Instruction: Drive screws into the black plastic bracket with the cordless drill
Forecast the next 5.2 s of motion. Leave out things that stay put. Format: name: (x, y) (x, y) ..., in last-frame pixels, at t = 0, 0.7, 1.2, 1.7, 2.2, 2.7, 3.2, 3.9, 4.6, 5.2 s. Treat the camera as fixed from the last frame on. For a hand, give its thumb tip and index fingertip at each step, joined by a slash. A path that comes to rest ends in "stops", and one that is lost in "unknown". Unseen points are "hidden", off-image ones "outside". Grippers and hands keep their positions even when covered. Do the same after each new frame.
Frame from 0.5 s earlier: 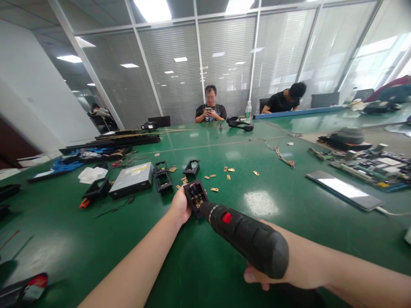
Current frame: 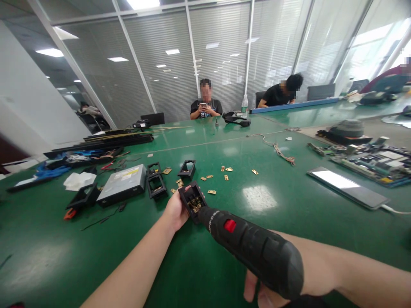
black cordless drill: (256, 248) (252, 243) (246, 255) (245, 257) (246, 259) (245, 260) (244, 258) (246, 257) (246, 253) (247, 252)
right hand: outside/(256, 299) outside/(251, 286) outside/(263, 306) outside outside outside outside outside outside outside

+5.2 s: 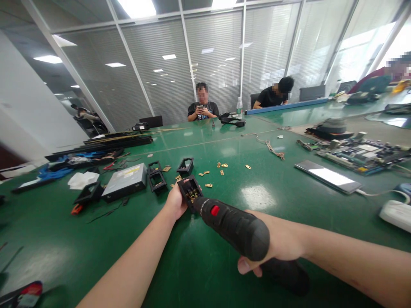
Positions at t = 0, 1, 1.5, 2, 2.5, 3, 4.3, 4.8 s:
right hand: (246, 286)/(251, 267) (247, 290)/(233, 261) (246, 284)/(242, 260) (243, 280)/(244, 261) (242, 284)/(251, 265) (243, 281)/(247, 263) (241, 285)/(249, 267) (243, 280)/(227, 246)

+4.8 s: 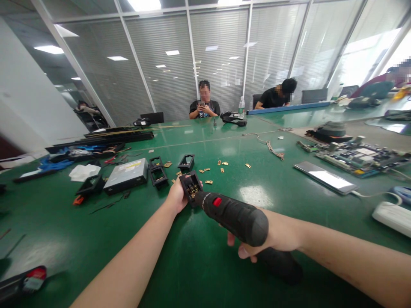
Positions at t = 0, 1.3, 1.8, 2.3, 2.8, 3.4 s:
black cordless drill: (236, 216) (233, 223) stops
right hand: (241, 267)/(226, 237) (246, 284)/(236, 249) (246, 283)/(235, 249) stops

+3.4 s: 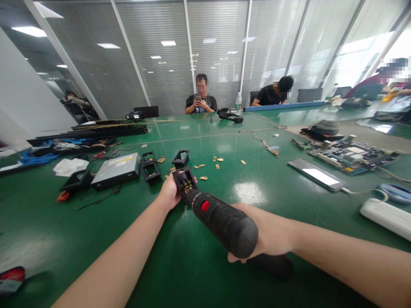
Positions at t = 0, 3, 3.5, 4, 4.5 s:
right hand: (236, 285)/(226, 245) (237, 283)/(220, 242) (237, 279)/(226, 243) (235, 274)/(228, 246) (232, 275)/(229, 246)

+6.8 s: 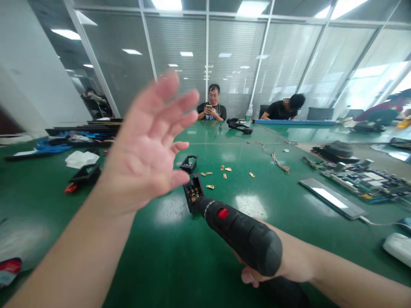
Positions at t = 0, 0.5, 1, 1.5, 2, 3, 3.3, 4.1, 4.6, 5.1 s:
black cordless drill: (244, 234) (244, 233) (246, 226) (240, 232) (243, 232) (242, 228) (240, 232) (240, 233) (243, 230) (241, 240)
right hand: (248, 300)/(242, 264) (246, 296)/(235, 255) (243, 295)/(233, 255) outside/(220, 258) (238, 306)/(235, 268) (241, 297)/(233, 268) (237, 301)/(235, 271) (238, 303)/(237, 276) (238, 295)/(232, 266) outside/(251, 282)

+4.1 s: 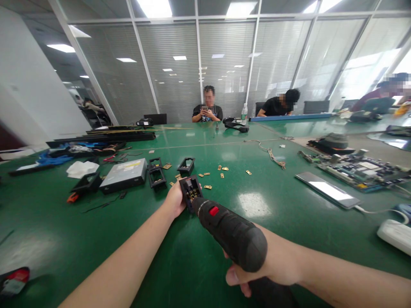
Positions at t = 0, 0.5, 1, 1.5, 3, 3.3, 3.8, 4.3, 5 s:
right hand: (229, 294)/(230, 270) (229, 287)/(226, 261) (236, 301)/(243, 275) outside/(221, 260) outside/(226, 266) outside/(229, 269) unknown

